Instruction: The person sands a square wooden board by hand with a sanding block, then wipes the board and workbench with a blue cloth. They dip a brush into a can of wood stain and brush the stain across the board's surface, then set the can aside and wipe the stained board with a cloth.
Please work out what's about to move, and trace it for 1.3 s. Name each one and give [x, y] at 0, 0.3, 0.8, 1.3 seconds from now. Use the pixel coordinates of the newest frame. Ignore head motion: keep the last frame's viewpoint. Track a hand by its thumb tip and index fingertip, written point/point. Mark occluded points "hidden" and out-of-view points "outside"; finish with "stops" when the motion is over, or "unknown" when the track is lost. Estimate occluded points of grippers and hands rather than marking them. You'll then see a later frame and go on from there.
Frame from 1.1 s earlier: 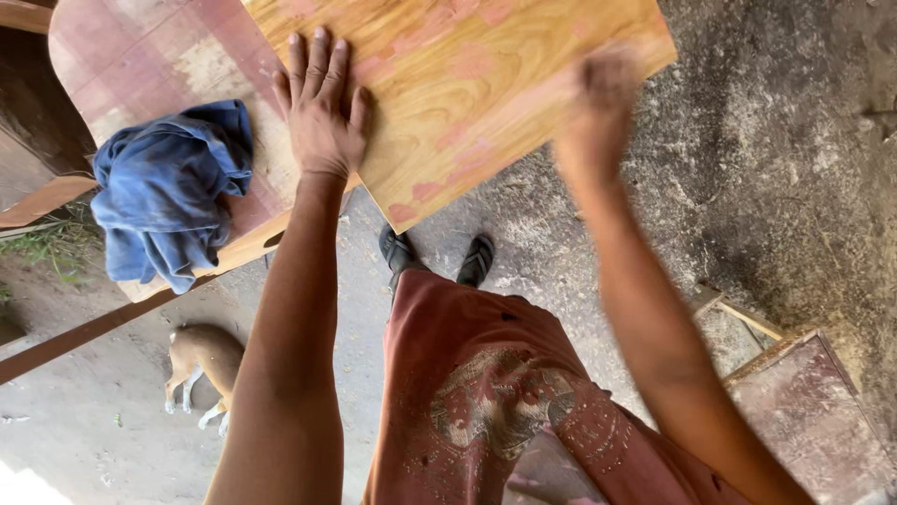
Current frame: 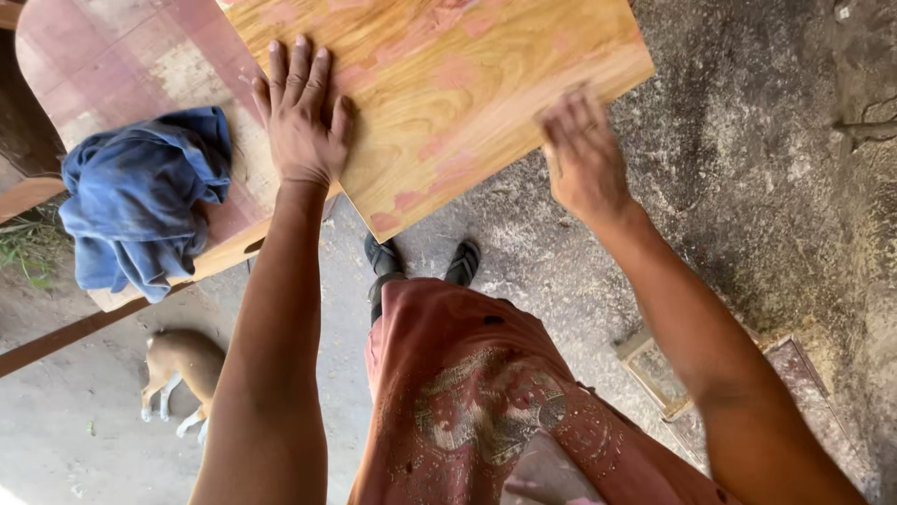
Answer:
small sanding block: [572, 112] [580, 107] [624, 61] [553, 92]
right hand: [578, 123]/[560, 92] [560, 120]/[553, 94] [583, 77]/[579, 46] [574, 70]/[574, 33]

